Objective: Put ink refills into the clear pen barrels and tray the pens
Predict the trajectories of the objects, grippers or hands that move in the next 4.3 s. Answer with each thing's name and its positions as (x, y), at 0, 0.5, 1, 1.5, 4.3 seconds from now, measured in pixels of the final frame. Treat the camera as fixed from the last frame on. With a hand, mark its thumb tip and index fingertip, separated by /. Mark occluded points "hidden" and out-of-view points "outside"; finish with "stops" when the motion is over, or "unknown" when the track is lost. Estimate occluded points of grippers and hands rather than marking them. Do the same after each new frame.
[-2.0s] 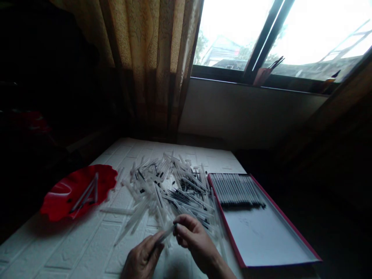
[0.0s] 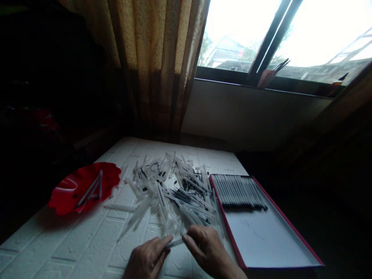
clear pen barrel: (174, 243) (174, 242) (176, 244) (176, 243) (194, 260)
left hand: (168, 253)/(174, 239) (168, 252)/(173, 238) (169, 254)/(174, 241) (168, 254)/(174, 241) (179, 256)/(181, 247)
right hand: (183, 236)/(191, 251) (186, 240)/(182, 238) (186, 232)/(193, 255) (187, 241)/(184, 241) (202, 274)/(193, 261)

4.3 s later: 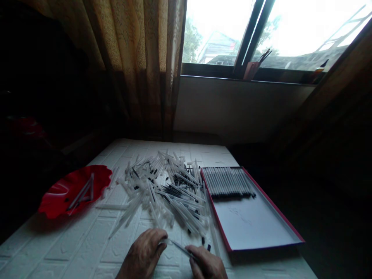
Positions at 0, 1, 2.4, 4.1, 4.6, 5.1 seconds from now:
clear pen barrel: (184, 250) (170, 258) (162, 255) (245, 179) (245, 183) (245, 183)
clear pen cap: (163, 242) (159, 257) (156, 258) hidden hidden hidden
left hand: (164, 246)/(168, 238) (159, 263)/(165, 257) (160, 254)/(151, 267) unknown
right hand: (191, 261)/(183, 251) (180, 263)/(176, 261) (170, 259)/(171, 265) (238, 179)/(237, 179) (196, 199)/(193, 199) (194, 217)/(192, 220)

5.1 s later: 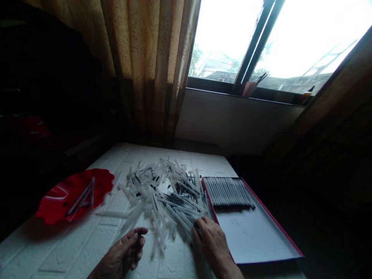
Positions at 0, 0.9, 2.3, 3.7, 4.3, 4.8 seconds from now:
clear pen barrel: hidden (148, 243) (149, 243) (150, 241) (156, 244) (161, 248)
black ink refill: hidden (190, 205) (179, 236) hidden hidden hidden
black pen end plug: hidden hidden hidden hidden (193, 250) (182, 251)
left hand: (140, 235)/(145, 232) (147, 251)/(153, 239) (147, 248)/(154, 238) (148, 250)/(153, 237) (150, 256)/(155, 242) (152, 259)/(159, 245)
right hand: (197, 228)/(195, 231) (191, 208)/(190, 213) (196, 236)/(187, 233) (198, 251)/(189, 244) (193, 252)/(187, 250) (183, 255)/(179, 247)

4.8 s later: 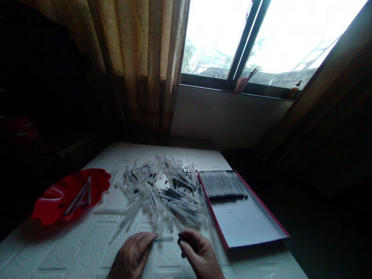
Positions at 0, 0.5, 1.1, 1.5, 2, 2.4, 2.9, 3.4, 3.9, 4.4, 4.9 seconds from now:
clear pen barrel: (160, 239) (163, 241) (163, 244) (165, 244) (164, 243) (165, 244) (165, 244) (165, 245) (165, 245) (166, 246) (167, 254)
black pen end plug: (179, 240) (176, 240) hidden hidden hidden (180, 244) (179, 245) (179, 246) (180, 247) (178, 251) (175, 255)
left hand: (151, 249)/(158, 236) (152, 249)/(159, 237) (150, 248)/(160, 238) (150, 248)/(161, 240) (150, 248)/(161, 241) (151, 248)/(161, 240) (151, 247)/(161, 240) (150, 247)/(161, 241) (150, 248)/(161, 240) (148, 248)/(162, 241) (153, 252)/(166, 248)
right hand: (180, 243)/(177, 237) (174, 243)/(173, 241) (176, 242)/(176, 250) (177, 242)/(176, 248) (178, 239)/(180, 250) (180, 248)/(177, 241) (180, 242)/(182, 257) (181, 247)/(179, 250) (179, 249)/(178, 245) (179, 246)/(180, 259) (170, 259)/(168, 250)

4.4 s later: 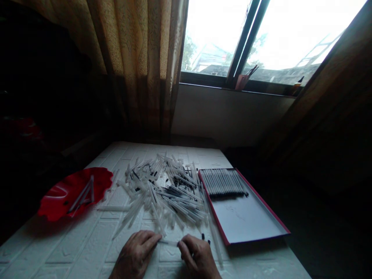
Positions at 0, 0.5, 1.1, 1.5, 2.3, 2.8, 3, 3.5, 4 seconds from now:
clear pen barrel: (167, 242) (168, 249) (177, 245) (188, 234) (191, 233) (185, 247) (185, 248) (183, 251) (185, 253)
clear pen cap: hidden hidden hidden hidden (169, 209) (169, 238) (169, 239) (169, 246) (161, 244)
left hand: (150, 243)/(163, 237) (155, 247)/(167, 243) (159, 235)/(165, 234) (160, 218)/(167, 213) (168, 212)/(173, 210) (171, 241)/(174, 236) (170, 242)/(174, 238) (169, 245)/(171, 245) (161, 244)/(162, 240)
right hand: (180, 241)/(181, 255) (171, 254)/(169, 246) (184, 253)/(182, 251) (196, 246)/(189, 238) (197, 247)/(190, 235) (194, 256)/(185, 246) (194, 257)/(185, 247) (193, 258)/(184, 253) (193, 259)/(186, 257)

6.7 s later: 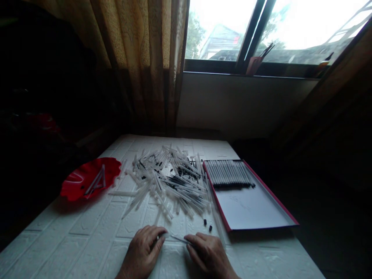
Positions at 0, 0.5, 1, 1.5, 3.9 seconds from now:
clear pen barrel: (181, 239) (179, 238) (175, 240) (172, 237) (216, 217)
left hand: (165, 235)/(167, 232) (167, 240)/(173, 238) (164, 237)/(168, 240) (163, 235)/(167, 238) unknown
right hand: (191, 245)/(184, 241) (190, 244)/(187, 243) (183, 244)/(183, 248) (178, 241)/(180, 249) (220, 226)/(212, 221)

